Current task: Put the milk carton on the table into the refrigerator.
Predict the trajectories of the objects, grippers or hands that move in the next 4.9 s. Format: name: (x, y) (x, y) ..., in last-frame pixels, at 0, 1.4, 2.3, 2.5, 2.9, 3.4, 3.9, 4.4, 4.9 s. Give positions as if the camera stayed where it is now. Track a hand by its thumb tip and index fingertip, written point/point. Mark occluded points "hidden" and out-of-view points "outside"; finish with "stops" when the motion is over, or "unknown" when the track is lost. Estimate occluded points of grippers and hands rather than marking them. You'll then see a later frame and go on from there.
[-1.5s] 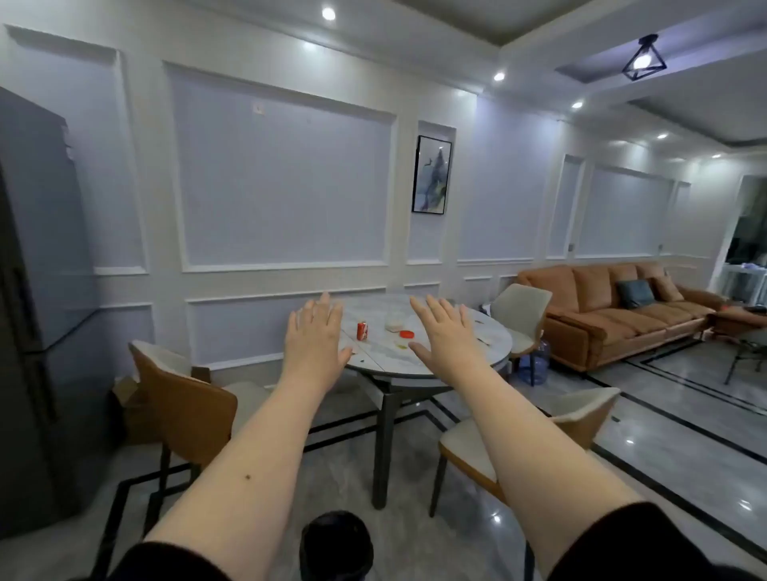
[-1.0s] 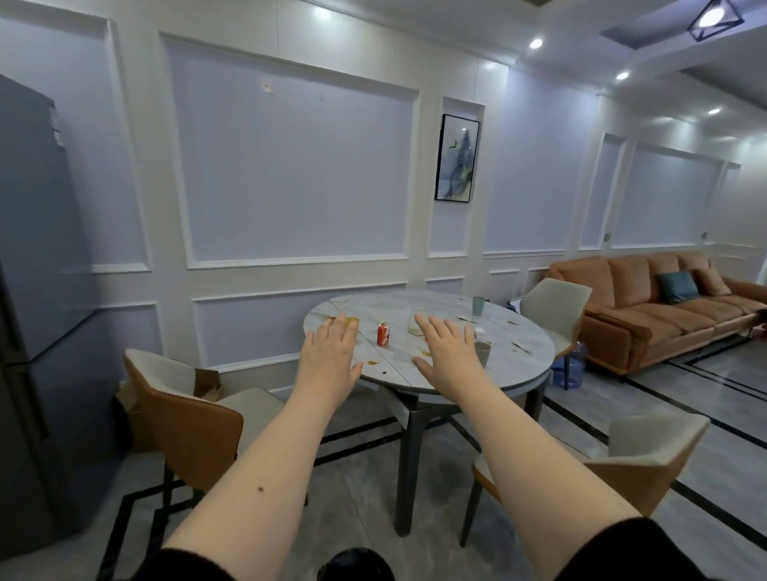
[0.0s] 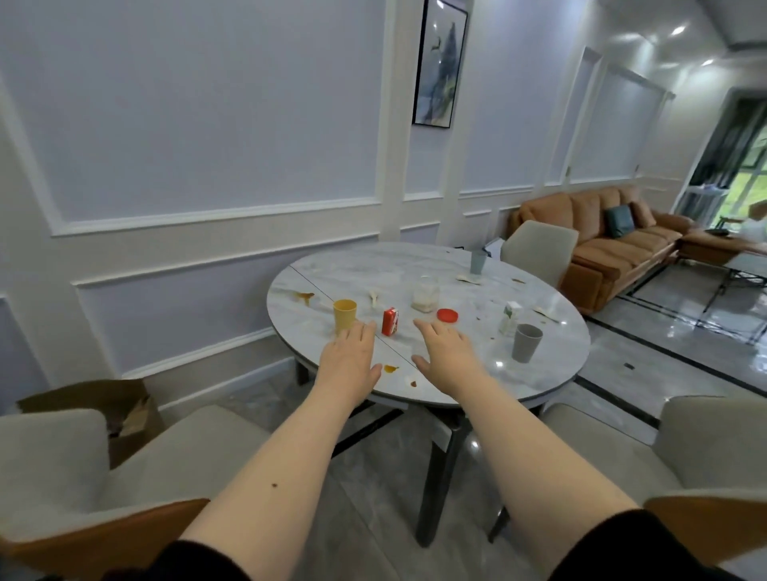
red milk carton: (389, 322) (394, 312) (483, 293) (494, 298) (485, 299) (422, 264) (305, 232) (128, 251) outside
white and green milk carton: (509, 319) (509, 319) (509, 319) (507, 319) (499, 305) (437, 269) (317, 242) (155, 257) outside
left hand: (384, 356)/(372, 311) (396, 309)/(392, 301) (488, 290)/(482, 291) (498, 296)/(492, 296) (488, 295)/(482, 297) (426, 261)/(418, 263) (308, 230)/(300, 231) (137, 243)/(125, 248) outside
right hand: (413, 351)/(418, 315) (390, 326)/(405, 317) (493, 300)/(491, 294) (512, 303)/(511, 296) (504, 302)/(501, 290) (440, 270)/(439, 255) (320, 239)/(318, 221) (159, 254)/(148, 229) outside

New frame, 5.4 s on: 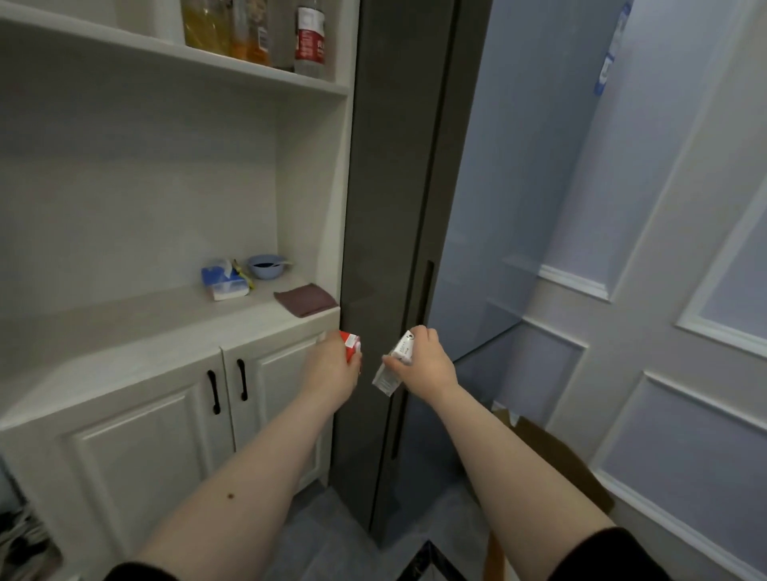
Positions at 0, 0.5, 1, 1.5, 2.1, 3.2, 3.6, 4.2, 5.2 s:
red milk carton: (350, 347) (383, 296) (393, 290) (403, 299) (431, 307) (491, 265) (524, 220) (550, 239) (548, 248)
white and green milk carton: (394, 364) (412, 332) (428, 349) (439, 357) (480, 381) (524, 282) (545, 238) (565, 248) (563, 254)
grey refrigerator door: (503, 192) (503, 192) (503, 192) (485, 225) (500, 238) (598, 188) (612, 192) stops
left hand: (358, 343)/(345, 340) (389, 299)/(379, 292) (401, 295)/(395, 284) (409, 302)/(401, 296) (437, 312)/(429, 308) (515, 260)/(506, 256) (543, 214)/(535, 211) (566, 236)/(557, 229) (547, 253)/(551, 247)
right hand: (385, 354)/(409, 332) (404, 311)/(420, 297) (413, 322)/(420, 304) (422, 326)/(419, 302) (461, 345)/(463, 324) (533, 263)/(549, 262) (552, 218)/(567, 216) (569, 230)/(581, 228) (572, 242)/(578, 236)

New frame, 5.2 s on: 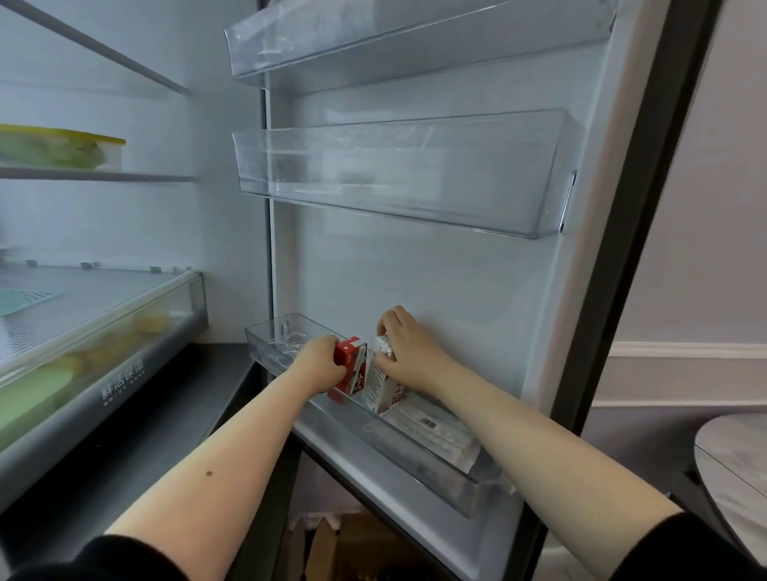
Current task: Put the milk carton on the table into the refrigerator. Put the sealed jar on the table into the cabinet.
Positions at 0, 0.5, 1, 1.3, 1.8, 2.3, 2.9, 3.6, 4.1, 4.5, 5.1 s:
red milk carton: (348, 368) (338, 367) (327, 370) (312, 391) (312, 391) (312, 391) hidden hidden hidden hidden hidden
white and green milk carton: (381, 379) (361, 374) (349, 375) (341, 393) (341, 393) (341, 393) (341, 393) hidden hidden hidden hidden
grey refrigerator door: (425, 264) (425, 264) (425, 264) (425, 264) (452, 296) (478, 294) (392, 326) (77, 315) (80, 307) (86, 368) hidden
left hand: (341, 366)/(339, 349) (331, 367)/(337, 359) (319, 373)/(326, 344) (319, 381)/(325, 365) (399, 470)/(411, 423) outside/(393, 487) outside/(260, 546) outside/(40, 514) outside/(8, 485) outside/(344, 534) outside
right hand: (379, 347)/(380, 333) (356, 343)/(357, 332) (342, 350)/(348, 314) (348, 358)/(356, 321) (535, 461)/(519, 417) (561, 511)/(573, 425) outside/(443, 498) outside/(171, 577) outside outside unknown

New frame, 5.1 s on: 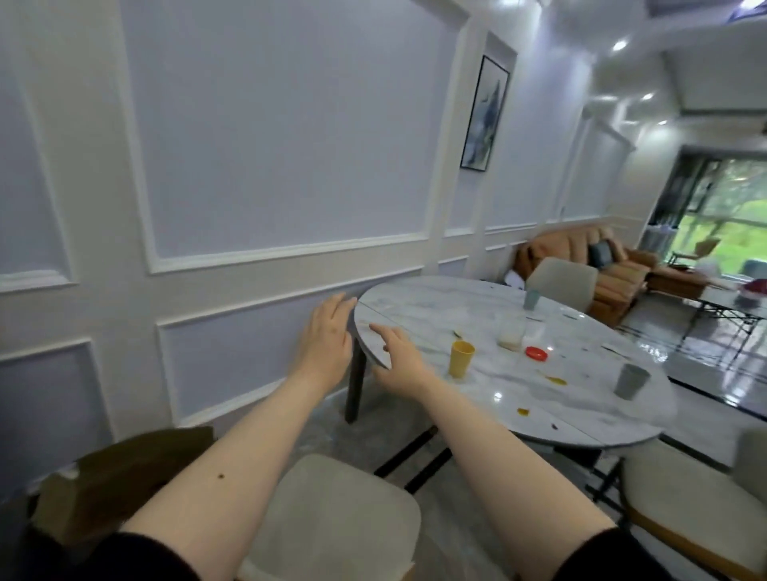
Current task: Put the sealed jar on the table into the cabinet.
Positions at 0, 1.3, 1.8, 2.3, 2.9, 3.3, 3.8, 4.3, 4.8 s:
red jar lid: (536, 353) (536, 353) (536, 353) (536, 353) (534, 352) (535, 350) (544, 330) (537, 318) (528, 317)
left hand: (337, 330)/(349, 295) (538, 334)/(540, 320) (538, 335)/(535, 322) (536, 331)/(514, 313) (528, 334)/(497, 324) (525, 334)/(504, 328) (533, 335)/(512, 327) (539, 343)/(514, 328) (536, 348)/(510, 327)
right hand: (374, 368)/(373, 323) (569, 353)/(570, 333) (559, 347)/(558, 334) (546, 350)/(546, 341) (530, 352)/(541, 342) (532, 350)/(542, 340) (541, 337)/(549, 316) (541, 332)/(531, 303) (533, 328)/(516, 306)

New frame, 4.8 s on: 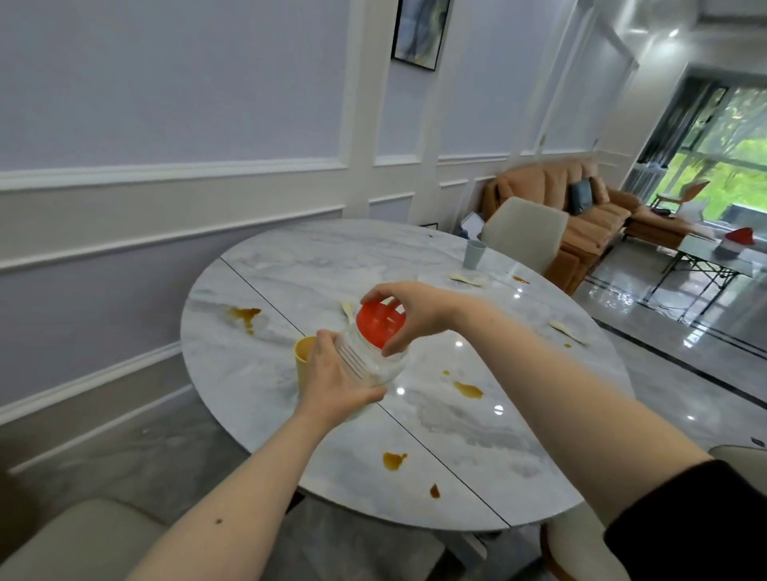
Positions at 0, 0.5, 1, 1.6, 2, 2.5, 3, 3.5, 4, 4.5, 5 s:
clear jar with oats: (367, 357) (315, 364) (288, 365) (227, 364) (162, 362) (3, 360) outside hidden hidden hidden hidden
red jar lid: (381, 323) (333, 328) (304, 328) (226, 302) (154, 298) outside outside hidden hidden hidden hidden
left hand: (387, 388)/(343, 343) (339, 395)/(289, 347) (316, 393)/(260, 345) (257, 370)/(190, 336) (206, 370)/(126, 343) (72, 356)/outside outside unknown
right hand: (381, 351)/(362, 300) (327, 357)/(310, 300) (282, 348)/(289, 297) (199, 323)/(214, 271) (119, 318)/(154, 266) outside outside unknown

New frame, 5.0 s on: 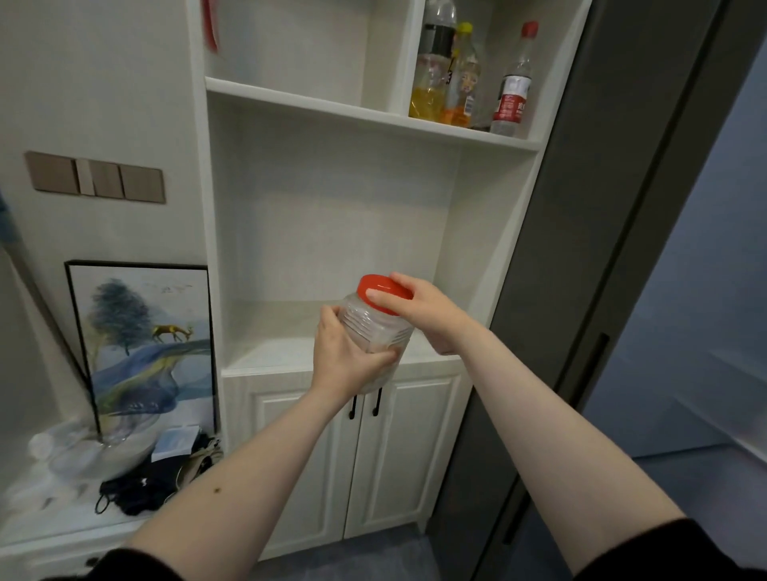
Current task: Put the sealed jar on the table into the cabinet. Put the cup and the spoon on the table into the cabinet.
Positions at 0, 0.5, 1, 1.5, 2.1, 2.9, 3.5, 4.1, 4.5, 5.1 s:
clear jar with oats: (375, 332) (354, 274) (333, 179) (354, 40) (364, 78) (365, 73) hidden hidden hidden hidden
red jar lid: (385, 292) (357, 229) (331, 127) outside (368, 29) (366, 32) hidden hidden hidden hidden
left hand: (401, 348)/(350, 316) (383, 283)/(333, 259) (354, 184)/(311, 157) (375, 14)/(341, 22) (382, 51)/(357, 59) (350, 68)/(347, 67) (568, 199)/(590, 189) unknown
right hand: (365, 294)/(390, 276) (334, 230)/(363, 218) (342, 114)/(370, 121) (383, 32)/(386, 20) (383, 79)/(379, 67) (399, 91)/(404, 72) (624, 220)/(641, 194) unknown

